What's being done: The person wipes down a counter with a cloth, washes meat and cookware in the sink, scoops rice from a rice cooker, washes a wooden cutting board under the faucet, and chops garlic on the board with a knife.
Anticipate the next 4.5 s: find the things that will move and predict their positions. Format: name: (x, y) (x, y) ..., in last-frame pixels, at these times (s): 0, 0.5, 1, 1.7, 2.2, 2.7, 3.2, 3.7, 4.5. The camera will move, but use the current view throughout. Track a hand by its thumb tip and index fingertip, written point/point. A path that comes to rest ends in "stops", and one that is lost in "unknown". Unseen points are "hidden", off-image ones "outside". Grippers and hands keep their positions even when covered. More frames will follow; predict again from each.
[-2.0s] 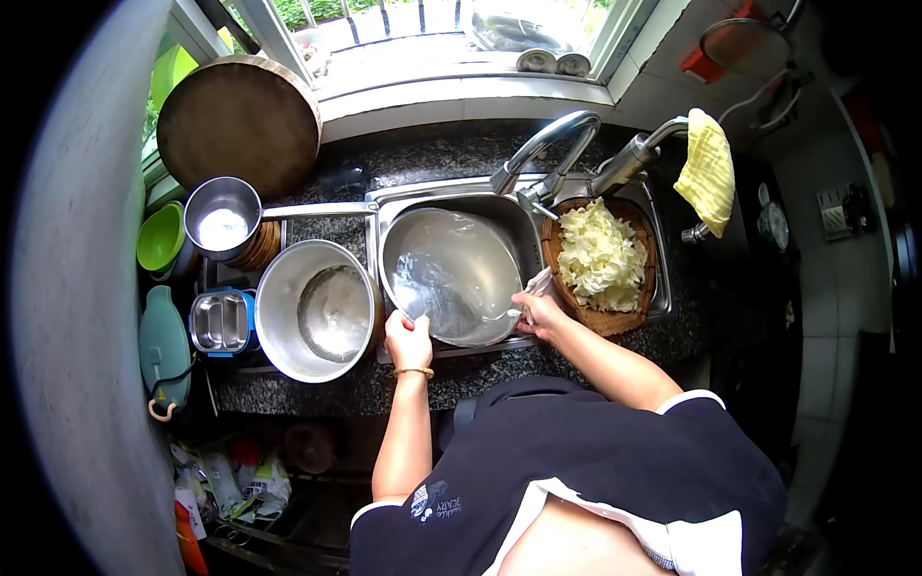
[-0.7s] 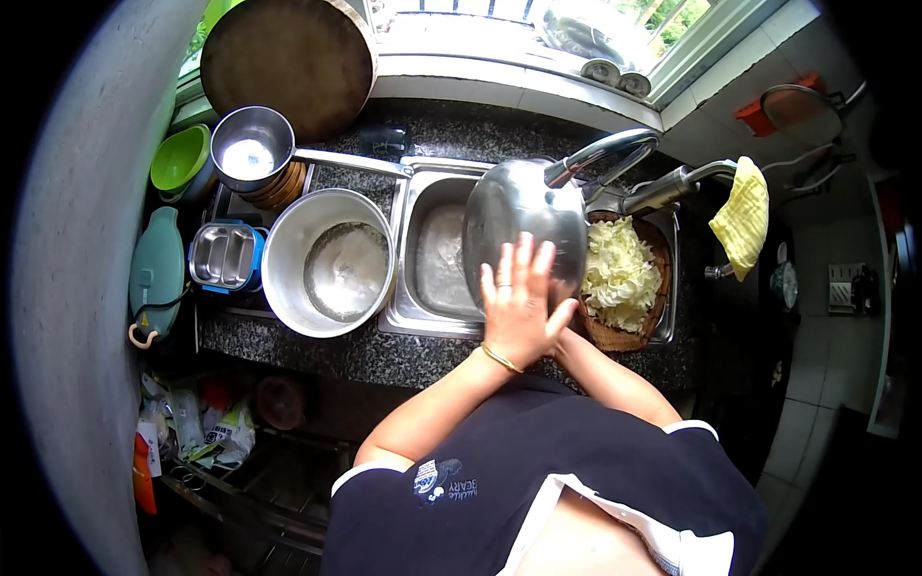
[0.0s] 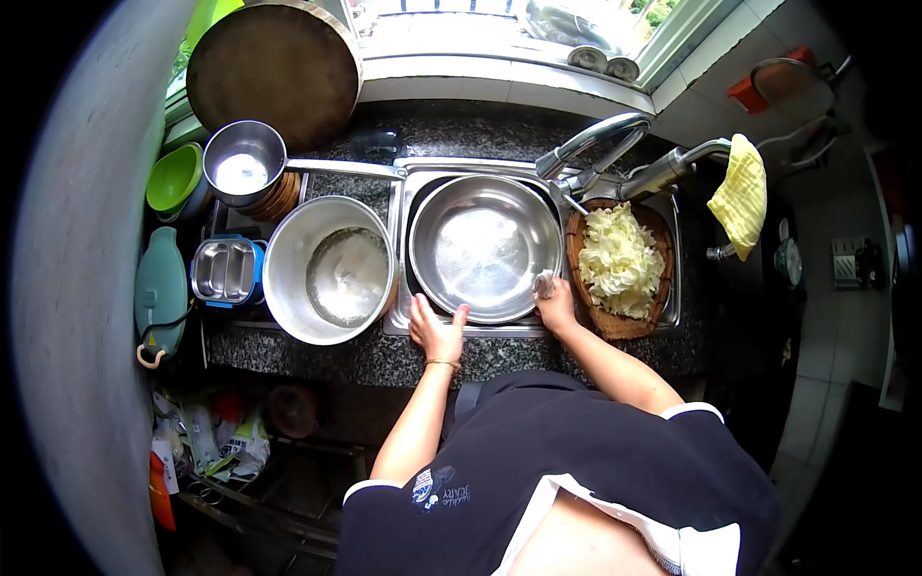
pink cloth: (545, 284) (544, 289) (531, 313) (534, 320) hidden hidden hidden (501, 257) (485, 268)
large metal pot: (329, 269) (329, 268) (392, 189) outside (445, 2) stops
clear blue plastic cup: (372, 145) (372, 145) hidden hidden (386, 148) (441, 15) outside outside hidden
left hand: (468, 310)/(420, 296) (329, 326)/(362, 318) (375, 241)/(384, 221) (449, 13)/(437, 10) (416, 119)/(401, 105) (467, 21)/outside (480, 123)/(478, 96) (495, 260)/(494, 258) (490, 278)/(486, 276)
right hand: (532, 296)/(542, 281) (532, 302)/(546, 282) (534, 311)/(535, 301) (540, 317)/(536, 303) (538, 309)/(536, 300) (537, 315)/(535, 302) (536, 319)/(532, 308) (496, 275)/(505, 259) (490, 304)/(490, 249)

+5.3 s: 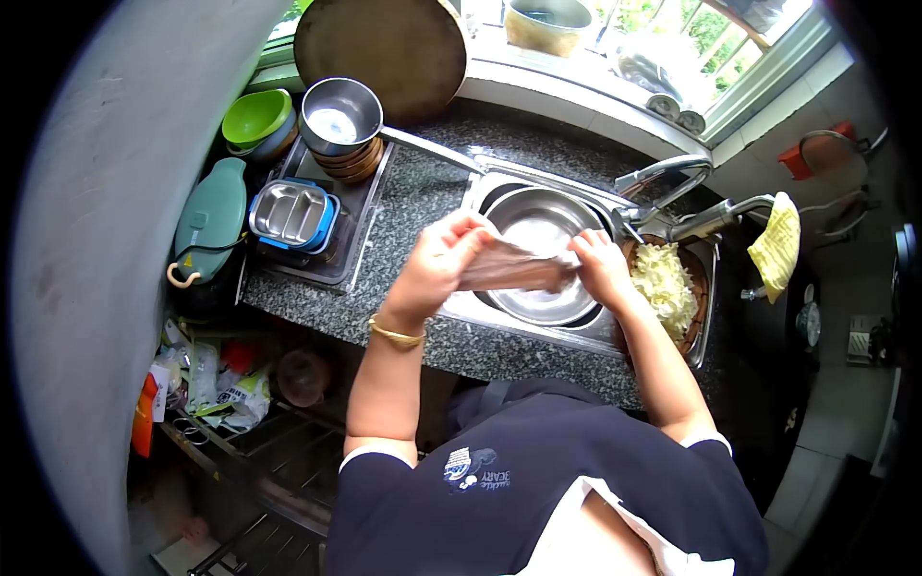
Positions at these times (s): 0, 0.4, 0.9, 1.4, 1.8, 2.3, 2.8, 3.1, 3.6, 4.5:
pink cloth: (516, 268) (468, 299) (525, 226) (526, 219) (429, 238) (423, 309) (430, 291) (381, 304) (406, 287) (400, 300)
left hand: (479, 229)/(486, 236) (509, 247)/(507, 251) (359, 178)/(379, 173) (400, 174)/(406, 178) (313, 281)/(322, 275) (347, 337)/(350, 331) (380, 293)/(370, 295) (329, 292)/(323, 296) (441, 300)/(421, 271) (415, 184)/(427, 176)
right hand: (583, 267)/(579, 257) (493, 309)/(487, 266) (667, 231)/(673, 230) (598, 188)/(602, 191) (511, 274)/(518, 269) (489, 330)/(490, 320) (530, 311)/(531, 301) (544, 317)/(545, 310) stops

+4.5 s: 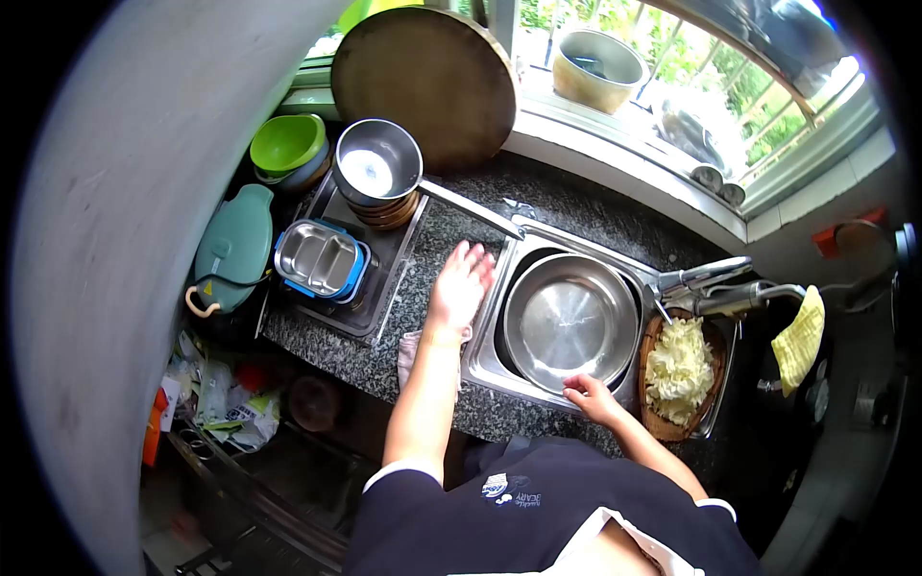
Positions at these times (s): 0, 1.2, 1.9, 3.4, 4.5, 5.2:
long-handled steel saucepan: (377, 160) (313, 171) (321, 184) hidden hidden hidden
blue and steel lunch box: (321, 259) (321, 259) (315, 263) (385, 300) stops
small bowl of rice: (818, 400) (818, 400) (818, 400) (818, 400) (817, 398) (783, 413)
white rice paddle: hidden hidden hidden (825, 412) (825, 412) (829, 390)
left hand: (453, 255)/(466, 244) (306, 240)/(295, 230) (362, 274)/(350, 271) (535, 470)/(518, 479) (812, 410)/(816, 388) (776, 426)/(779, 402)
right hand: (565, 393)/(567, 384) (563, 406)/(565, 396) (559, 411)/(562, 401) (626, 537)/(627, 530) (688, 545)/(689, 540) (821, 415)/(827, 412)

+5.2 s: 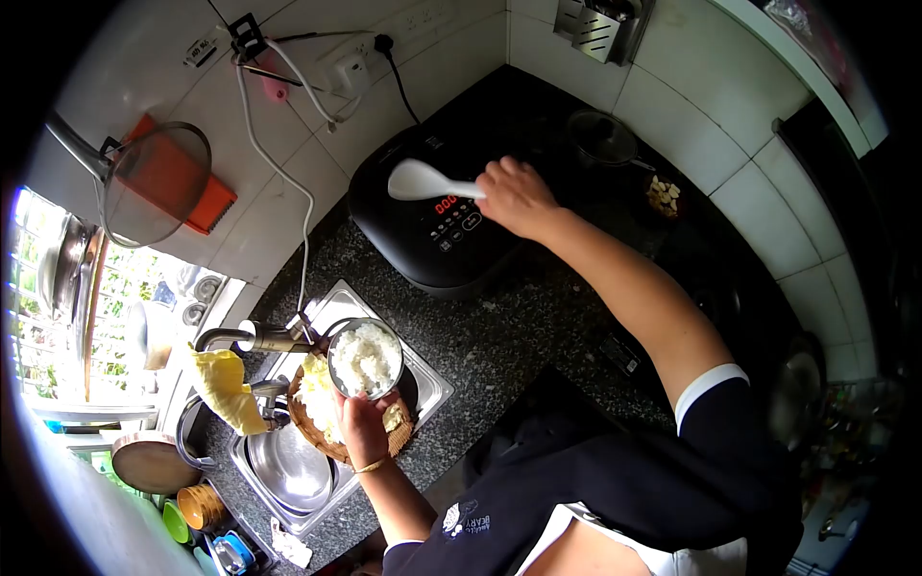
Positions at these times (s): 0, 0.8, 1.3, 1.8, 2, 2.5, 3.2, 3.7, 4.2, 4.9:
small bowl of rice: (364, 359) (406, 215) (418, 213) (431, 205) stops
white rice paddle: (428, 183) (423, 166) (384, 196) (480, 191) stops
left hand: (357, 396)/(343, 364) (399, 247)/(389, 217) (401, 241)/(385, 212) (370, 269)/(353, 257) (517, 280)/(490, 251) (730, 440)/(732, 420) (737, 512)/(744, 508) unknown
right hand: (479, 198)/(485, 177) (473, 197)/(479, 184) (473, 197)/(470, 162) (618, 389)/(630, 369) (649, 443)/(662, 430) (669, 496)/(678, 490) (661, 547)/(662, 544) (650, 534)/(649, 532) (633, 513)/(632, 510) (582, 474)/(581, 468)

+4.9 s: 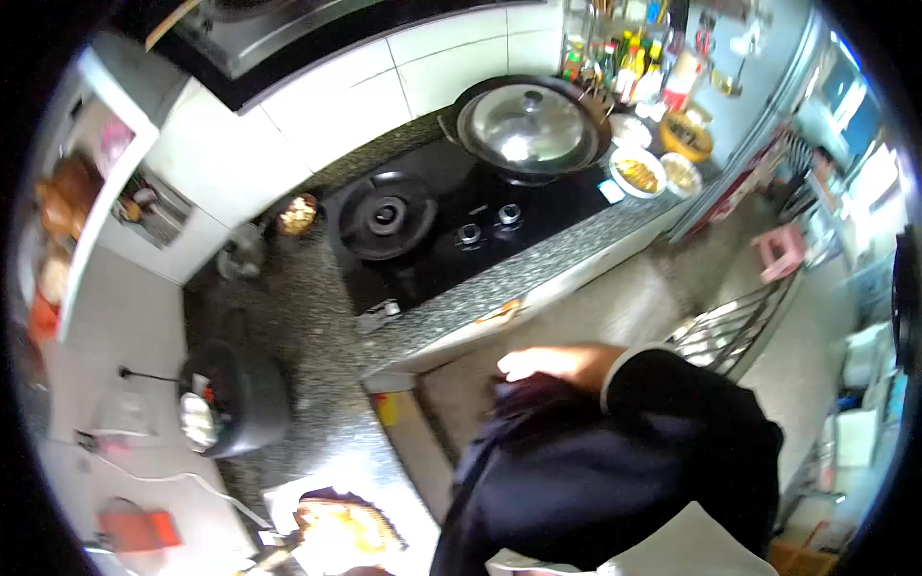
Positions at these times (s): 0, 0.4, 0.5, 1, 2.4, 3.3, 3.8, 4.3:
left hand: outside/(263, 556) (444, 314)/(412, 295) (516, 243)/(495, 228) (500, 385)/(489, 389) outside unknown
right hand: (493, 384)/(489, 382) (536, 334)/(539, 332) (566, 322)/(567, 320) (569, 288)/(569, 288) outside outside outside outside

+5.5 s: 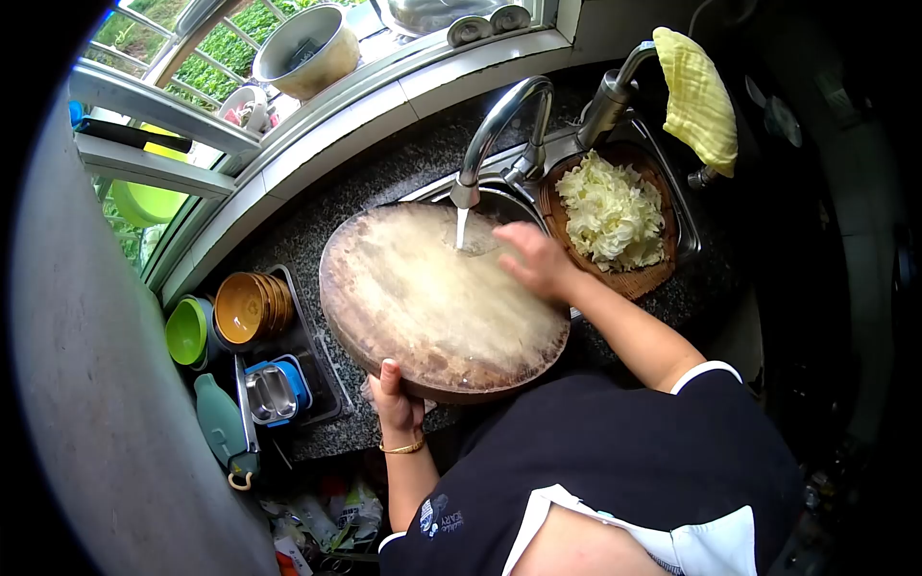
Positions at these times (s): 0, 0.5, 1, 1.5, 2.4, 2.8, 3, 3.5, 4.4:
round wooden cutting board: (442, 300) (447, 288) (454, 288) (457, 287) (453, 286) (452, 284) (452, 285) (447, 281) (454, 286)
left hand: (385, 363)/(392, 333) (387, 364)/(395, 332) (389, 359)/(396, 329) (387, 357)/(397, 327) (387, 355)/(396, 328) (388, 357)/(396, 329) (387, 358)/(392, 331) (358, 350)/(376, 316) (351, 361)/(373, 316)
right hand: (504, 257)/(500, 228) (413, 283)/(394, 244) (459, 264)/(444, 229) (503, 294)/(481, 256) (479, 281)/(460, 246) (417, 233)/(411, 205) (377, 245)/(366, 213) (495, 359)/(439, 326) (480, 393)/(417, 370)

